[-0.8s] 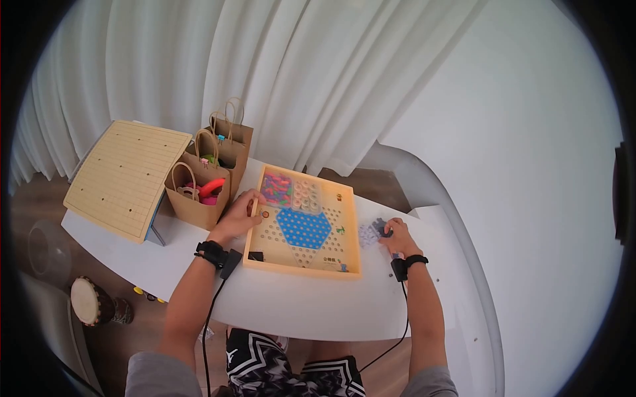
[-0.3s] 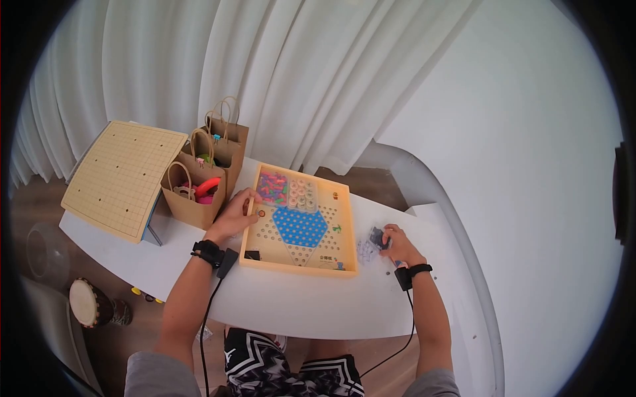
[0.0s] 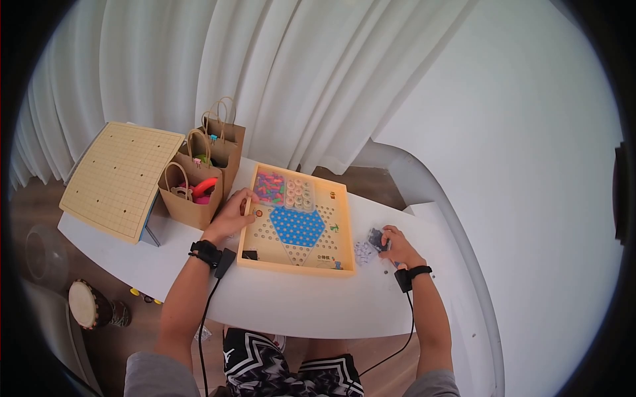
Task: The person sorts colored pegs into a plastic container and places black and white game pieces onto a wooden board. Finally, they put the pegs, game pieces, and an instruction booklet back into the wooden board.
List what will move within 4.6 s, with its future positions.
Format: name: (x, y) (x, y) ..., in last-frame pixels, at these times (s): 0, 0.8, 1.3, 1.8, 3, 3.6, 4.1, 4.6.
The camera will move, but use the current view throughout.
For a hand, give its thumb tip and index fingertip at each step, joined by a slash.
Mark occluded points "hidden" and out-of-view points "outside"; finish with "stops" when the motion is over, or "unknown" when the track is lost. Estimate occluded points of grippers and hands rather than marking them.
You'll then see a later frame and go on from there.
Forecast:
clear box of white game pieces: (364, 252) (363, 253) (367, 231) (322, 204) (323, 195) stops
clear box of black game pieces: (378, 239) (379, 237) hidden hidden (378, 238) (321, 218) stops
right hand: (381, 258)/(385, 245) (360, 265)/(369, 251) (368, 246)/(372, 228) (331, 215)/(334, 201) (381, 250)/(387, 239) (329, 238)/(333, 227) (329, 229)/(330, 224) (332, 228)/(333, 225)

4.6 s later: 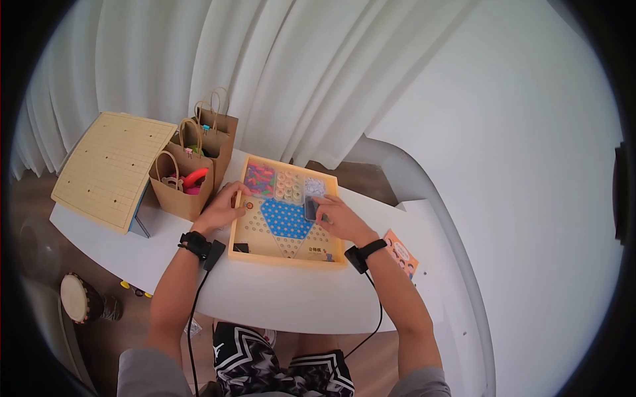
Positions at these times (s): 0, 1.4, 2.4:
orange instruction booklet: (399, 255) (408, 218) (272, 226)
right hand: (323, 221)/(324, 218) (423, 239)/(424, 232) (309, 233)/(314, 228)

